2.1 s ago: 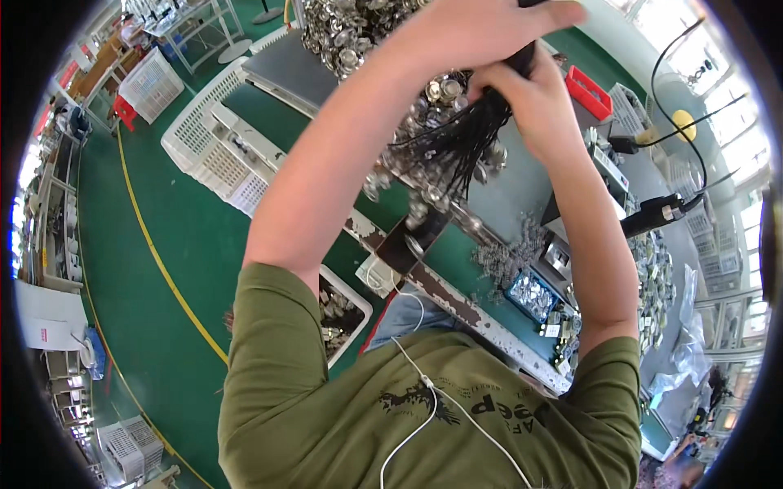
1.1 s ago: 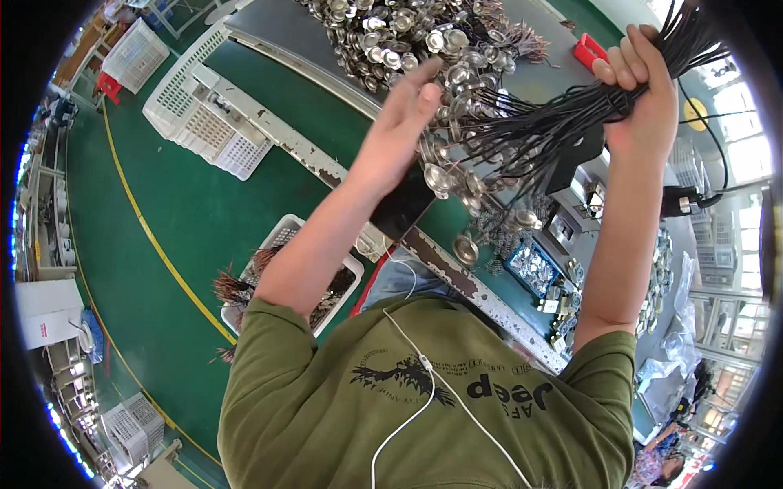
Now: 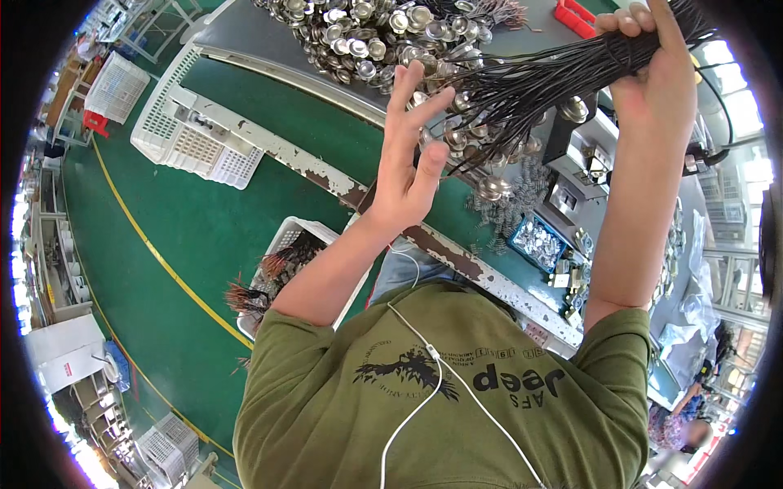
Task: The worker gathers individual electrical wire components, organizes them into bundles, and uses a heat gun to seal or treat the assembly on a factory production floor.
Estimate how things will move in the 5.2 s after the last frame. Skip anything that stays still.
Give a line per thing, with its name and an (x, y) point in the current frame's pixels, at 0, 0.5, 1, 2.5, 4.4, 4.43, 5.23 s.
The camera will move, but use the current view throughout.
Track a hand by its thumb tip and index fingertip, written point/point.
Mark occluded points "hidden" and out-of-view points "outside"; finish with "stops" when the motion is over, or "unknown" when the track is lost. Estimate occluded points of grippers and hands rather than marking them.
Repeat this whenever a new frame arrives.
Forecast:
bundle of black wires with metal caps and copper tips: (575, 71) (533, 56) (506, 51) (533, 10) outside outside outside
left hand: (452, 153)/(453, 94) (351, 99)/(376, 65) (496, 134)/(487, 81) (502, 98)/(482, 99) (438, 81)/(455, 113) (436, 82)/(452, 110) (405, 112)/(423, 103)

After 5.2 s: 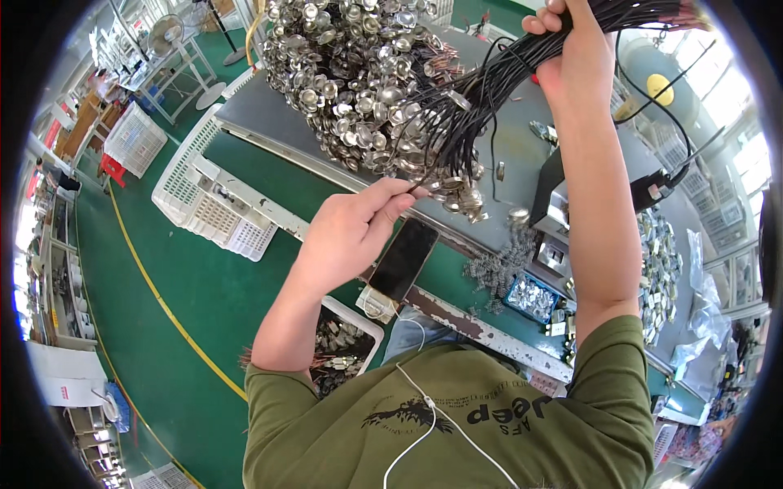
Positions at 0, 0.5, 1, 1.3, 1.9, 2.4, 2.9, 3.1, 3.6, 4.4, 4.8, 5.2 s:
bundle of black wires with metal caps and copper tips: (514, 67) (517, 61) (529, 69) (541, 72) (537, 74) (524, 99) (485, 101) (461, 69) (507, 141) (545, 149) (489, 110) (455, 107)
left hand: (404, 198)/(418, 189) (462, 198)/(475, 163) (492, 210)/(496, 209) (450, 208)/(460, 209) (452, 209)/(453, 196) (451, 168)/(472, 157) (443, 150)/(457, 145) (506, 224)/(527, 234) (283, 116)/(295, 132) (391, 160)/(402, 152) (445, 166)/(448, 105) (487, 115)/(475, 88)
right hand: outside outside/(573, 6) outside outside outside (584, 12)/outside (572, 7)/outside outside (567, 25)/outside (616, 16)/outside outside outside

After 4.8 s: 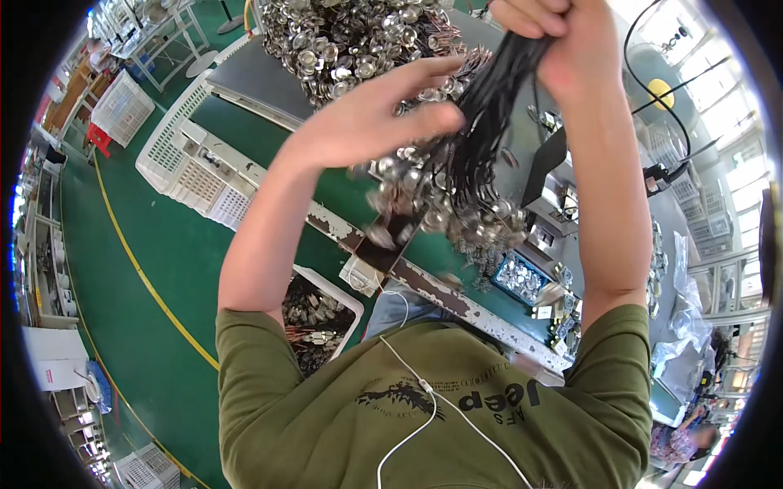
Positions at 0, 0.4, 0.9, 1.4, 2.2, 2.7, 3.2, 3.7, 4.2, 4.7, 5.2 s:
bundle of black wires with metal caps and copper tips: (504, 79) (468, 74) (493, 92) (586, 152) (579, 165) (558, 156) (550, 150) (565, 165) (628, 164) (570, 125) (478, 102)
left hand: (452, 131)/(458, 74) (498, 87)/(486, 61) (516, 124)/(506, 65) (417, 101)/(462, 103) (482, 169)/(475, 160) (492, 166)/(489, 153) (498, 161)/(502, 152) (471, 151)/(484, 145) (350, 114)/(364, 98) (247, 159)/(257, 150) (431, 155)/(423, 134)
right hand: outside outside (485, 31)/(474, 27) (674, 95)/(634, 19) (643, 108)/(636, 36) (622, 67)/outside (594, 63)/outside (584, 75)/(554, 20) (728, 115)/(735, 151) (655, 50)/(647, 17) (477, 14)/(480, 6)

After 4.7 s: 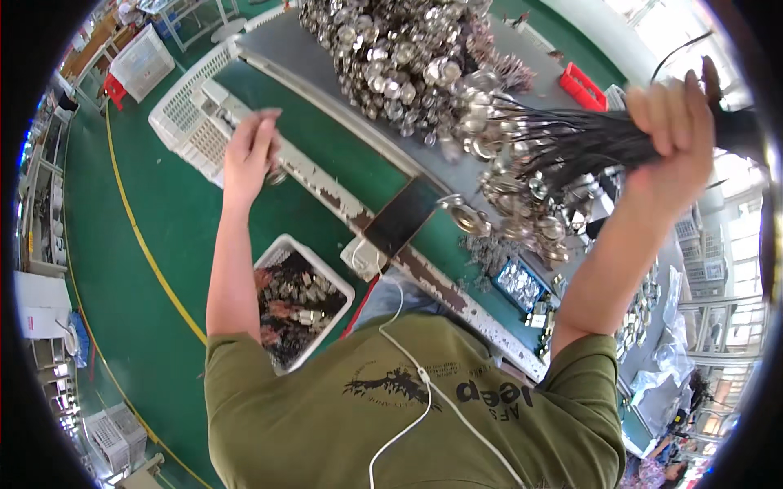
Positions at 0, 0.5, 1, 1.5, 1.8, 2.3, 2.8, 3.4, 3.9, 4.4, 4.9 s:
bundle of black wires with metal caps and copper tips: (599, 137) (514, 101) (514, 91) (517, 94) (537, 100) (492, 140) (466, 114) (478, 59) (509, 98) (513, 101) (511, 105)
left hand: (269, 122)/(279, 116) (460, 145)/(454, 123) (425, 117)/(430, 90) (355, 101)/(391, 80) (370, 92)/(386, 83) (512, 58)/(543, 17) (522, 22)/(516, 25) outside (550, 7)/outside (563, 27)/outside (546, 5)/outside
right hand: (686, 83)/(683, 54) (528, 19)/(529, 13) outside/(557, 27) (595, 37)/(581, 39) (582, 39)/(580, 52) (466, 210)/(448, 208) (426, 166)/(422, 154) (449, 93)/(464, 74) (463, 141)/(440, 118) (477, 166)/(444, 147) (485, 158)/(448, 134)

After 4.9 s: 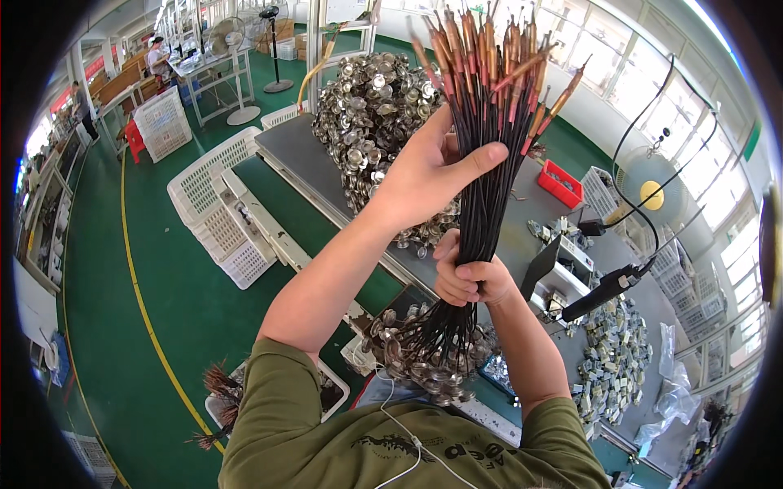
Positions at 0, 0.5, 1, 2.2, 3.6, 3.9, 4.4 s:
bundle of black wires with metal caps and copper tips: (480, 230) (484, 231) (492, 229) (487, 227) (482, 240) (480, 254) (486, 253)
left hand: (502, 150)/(482, 122) (471, 137)/(457, 130) (491, 142)/(464, 114) (482, 142)/(474, 130) (501, 102)/(488, 95) unknown
right hand: (462, 271)/(434, 254) (475, 274)/(436, 236) (486, 278)/(444, 239) (475, 268)/(439, 233) (464, 210)/(461, 218) (471, 203)/(469, 219) (498, 177)/(495, 206)

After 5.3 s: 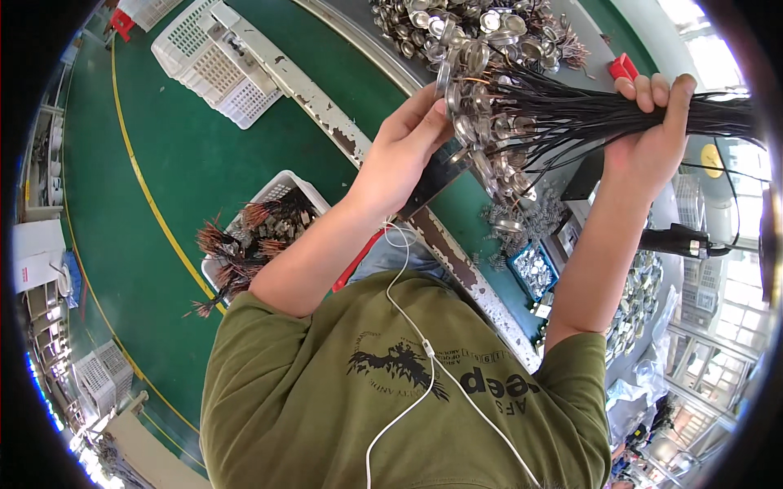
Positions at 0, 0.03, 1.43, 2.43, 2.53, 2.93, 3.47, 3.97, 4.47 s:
bundle of black wires with metal caps and copper tips: (599, 114) (599, 116) (616, 121) (647, 148) (641, 145) (587, 118) (614, 141) (623, 146) (626, 118)
single black wire with metal cap and copper tip: hidden hidden (411, 73) (254, 81) (253, 52) (497, 53) outside outside outside
left hand: (444, 102)/(455, 89) (445, 101)/(456, 87) (356, 85)/(345, 61) (242, 134)/(251, 133) (284, 109)/(297, 107) (486, 26)/(505, 43) outside outside unknown
right hand: (688, 84)/(671, 85) (690, 85)/(672, 86) (701, 109)/(682, 112) (693, 103)/(684, 101) (669, 94)/(660, 91) (545, 102)/(552, 92) (585, 121)/(590, 110) (611, 115)/(614, 106) (613, 76)/(611, 75)

